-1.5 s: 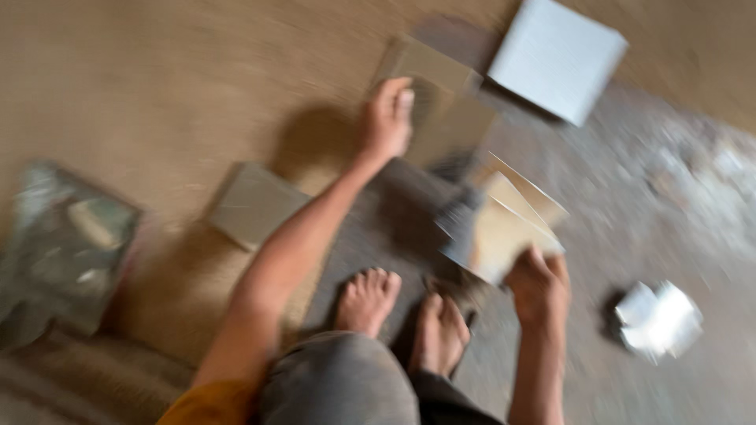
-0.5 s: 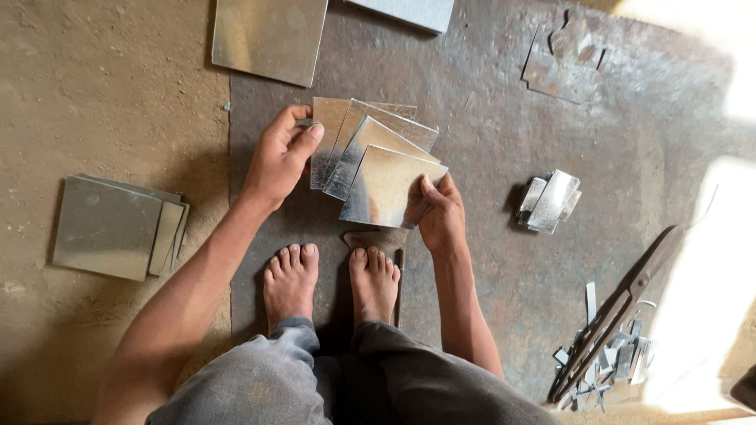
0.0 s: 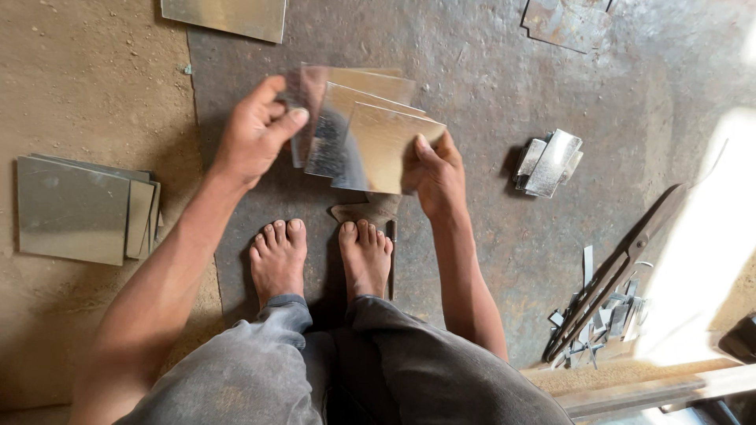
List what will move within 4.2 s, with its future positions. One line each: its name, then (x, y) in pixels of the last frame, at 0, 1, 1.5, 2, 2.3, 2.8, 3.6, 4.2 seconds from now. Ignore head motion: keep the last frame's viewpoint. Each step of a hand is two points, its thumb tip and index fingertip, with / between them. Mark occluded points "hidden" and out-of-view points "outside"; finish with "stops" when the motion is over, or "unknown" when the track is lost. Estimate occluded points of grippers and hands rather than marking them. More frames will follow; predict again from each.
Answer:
bunch of square metal sheets: (366, 132) (377, 118) (375, 121) (245, 201) (37, 260) (78, 206) stops
rusty heart-shaped metal template: (369, 209) (369, 209) (369, 209) (369, 209) (374, 198) (378, 198) (420, 141) (364, 153)
shiny square metal sheet: (224, 14) (224, 14) (224, 14) (224, 14) (224, 14) (224, 14) outside (354, 140)
left hand: (307, 112)/(304, 87) (338, 119)/(331, 79) (337, 110)/(335, 63) (205, 200)/(187, 187) outside outside outside (331, 144)/(321, 104)
right hand: (422, 137)/(421, 127) (398, 139)/(411, 123) (409, 142)/(425, 99) (388, 148)/(390, 122) (395, 157)/(391, 147) (408, 171)/(402, 160) (461, 146)/(462, 127) (398, 140)/(395, 129)

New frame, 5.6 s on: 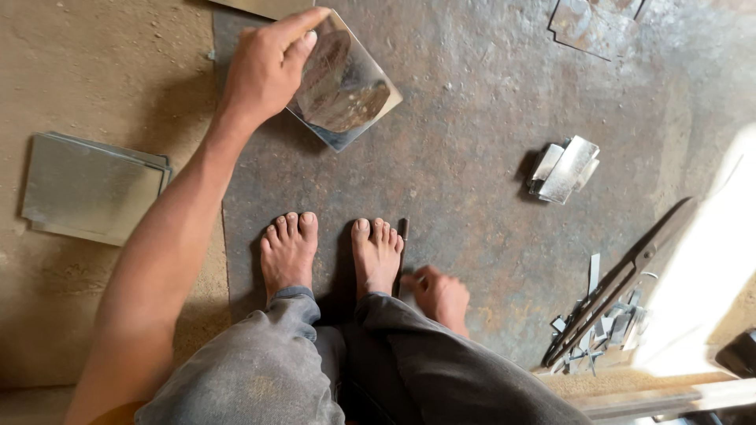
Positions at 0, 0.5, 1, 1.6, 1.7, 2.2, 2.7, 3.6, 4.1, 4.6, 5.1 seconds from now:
rusty heart-shaped metal template: (338, 92) (375, 198) (362, 195) (363, 200) (363, 200) (362, 202) (362, 203) (362, 204) (363, 198) (374, 202) (367, 180)
thin pointed metal scriber: (402, 250) (447, 244) (425, 218) (378, 162) (354, 167) (336, 191) (391, 141) (420, 125) (445, 190) (438, 195) (481, 237)
shiny square metal sheet: (340, 83) (377, 194) (365, 192) (366, 197) (366, 198) (370, 216) (364, 204) (365, 208) (361, 201) (369, 198) (384, 218)
left hand: (323, 61)/(333, 40) (378, 168)/(390, 155) (395, 239)/(391, 214) (388, 241)/(396, 212) (387, 238)/(395, 210) (382, 239)/(388, 212) (385, 240)/(390, 211) (384, 241)/(386, 219) (381, 240)/(378, 225) (338, 213)/(353, 200) (393, 199)/(395, 192)
right hand: (406, 280)/(416, 277) (428, 258)/(445, 265) (417, 239)/(434, 245) (354, 185)/(355, 178) (347, 196)/(342, 190) (344, 212)/(339, 209) (381, 178)/(378, 173) (402, 156)/(400, 160) (415, 192)/(424, 190) (409, 197)/(417, 199) (456, 237)/(459, 240)

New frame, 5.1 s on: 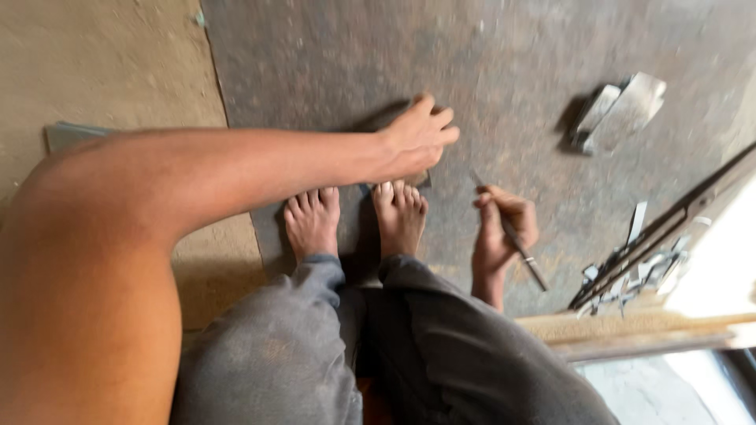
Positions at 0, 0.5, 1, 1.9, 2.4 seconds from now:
rusty heart-shaped metal template: (387, 137) (376, 110) (408, 161) (396, 168) (390, 164)
thin pointed metal scriber: (512, 234) (533, 235) (453, 168) (450, 124) (482, 179)
shiny square metal sheet: (408, 175) (373, 108) (399, 155) (398, 170) (392, 166)
left hand: (417, 154)/(419, 145) (358, 86)/(360, 74) (373, 186)/(373, 176) (411, 203)/(404, 182) (402, 203)/(401, 188)
right hand: (485, 197)/(488, 199) (509, 195)/(517, 197) (415, 170)/(416, 162) (421, 127)/(422, 129) (446, 166)/(454, 165)

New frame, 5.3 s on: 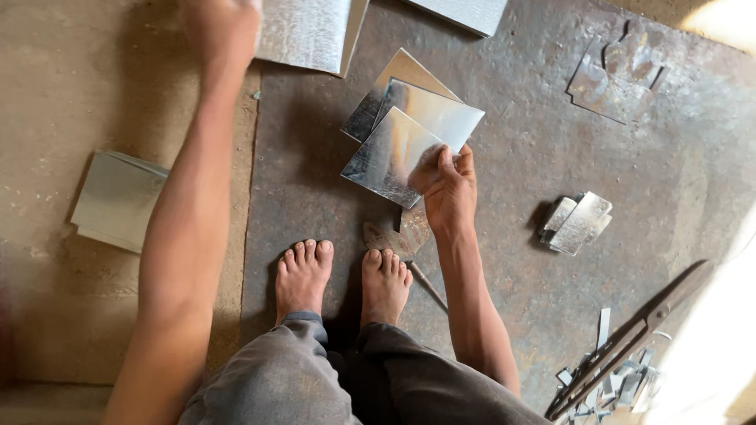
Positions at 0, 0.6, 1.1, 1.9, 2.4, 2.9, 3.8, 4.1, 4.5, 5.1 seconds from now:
rusty heart-shaped metal template: (399, 234) (399, 234) (399, 234) (406, 232) (448, 198) (443, 189) (385, 178) (383, 178) (385, 179) (391, 233)
thin pointed metal scriber: (428, 284) (428, 284) (428, 284) (428, 284) (428, 284) (428, 284) (428, 284) (428, 284) (428, 284) (470, 317)
shiny square metal sheet: (399, 153) (397, 140) (417, 170) (133, 208) stops
shiny square metal sheet: hidden (293, 42) (293, 42) (293, 42) (293, 42) (295, 14) (388, 180) (387, 181) (388, 183) (391, 228)
left hand: outside (357, 127)/(357, 91) (383, 152)/(394, 131) (115, 241)/(106, 231) unknown
right hand: (446, 151)/(449, 142) (432, 158)/(441, 152) (436, 174)/(446, 169) (428, 207)/(429, 199) (489, 195)/(496, 179) (484, 187)/(490, 170) (421, 186)/(430, 167) (419, 186)/(431, 165) (424, 189)/(436, 167) (484, 292)/(480, 297)

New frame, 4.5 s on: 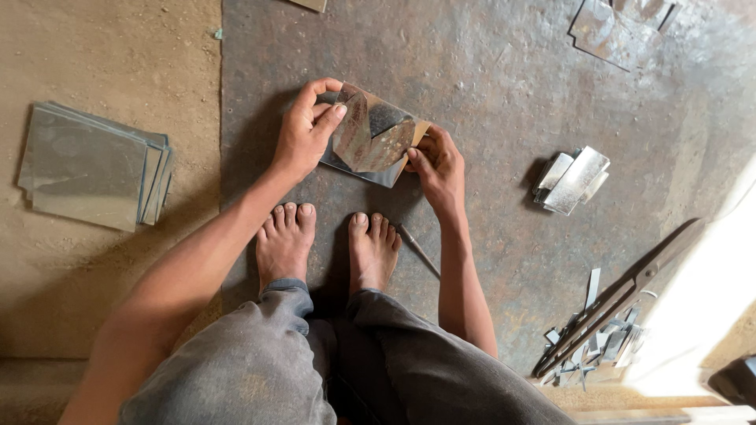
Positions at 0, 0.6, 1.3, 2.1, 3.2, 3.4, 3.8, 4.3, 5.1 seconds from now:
rusty heart-shaped metal template: (371, 137) (379, 194) (367, 209) (366, 197) (371, 213) (369, 194) (362, 151) (383, 202) (375, 214)
thin pointed metal scriber: (418, 250) (461, 279) (362, 159) (426, 132) (441, 238) (504, 263) (517, 276) (429, 198) (399, 170)
shiny square metal sheet: (373, 135) (378, 187) (373, 208) (369, 200) (370, 209) (369, 214) (373, 147) (383, 189) (380, 220)
left hand: (342, 106)/(338, 85) (393, 164)/(400, 150) (388, 238)/(396, 209) (393, 245)/(390, 218) (392, 191)/(387, 190) (401, 195)/(404, 189) (357, 116)/(363, 115) (344, 208)/(340, 202) (382, 247)/(401, 213)
right hand: (413, 148)/(426, 124) (475, 255)/(471, 260) (349, 192)/(346, 183) (402, 151)/(401, 153) (412, 214)/(417, 211) (485, 231)/(493, 233) (500, 239)/(506, 242) (390, 196)/(393, 185) (383, 191)/(378, 188)

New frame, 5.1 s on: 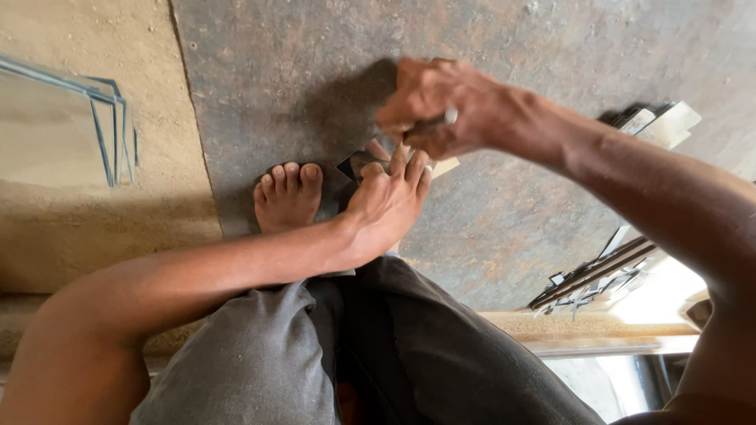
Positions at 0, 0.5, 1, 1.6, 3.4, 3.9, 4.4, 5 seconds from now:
rusty heart-shaped metal template: (390, 165) (389, 161) (391, 157) (390, 141) (405, 143) stops
thin pointed metal scriber: (425, 125) (435, 115) (414, 97) (483, 186) (426, 210) stops
shiny square metal sheet: (395, 165) (392, 159) (394, 156) (387, 140) outside outside (424, 1) (443, 12)
left hand: (395, 198)/(420, 160) (387, 191)/(407, 159) (389, 185)/(407, 151) (392, 182)/(404, 154) outside outside outside outside
right hand: (402, 139)/(396, 136) (403, 121)/(405, 123) (400, 113)/(419, 110) (444, 155)/(452, 154) outside outside (501, 0)/outside (465, 39)/(480, 28)

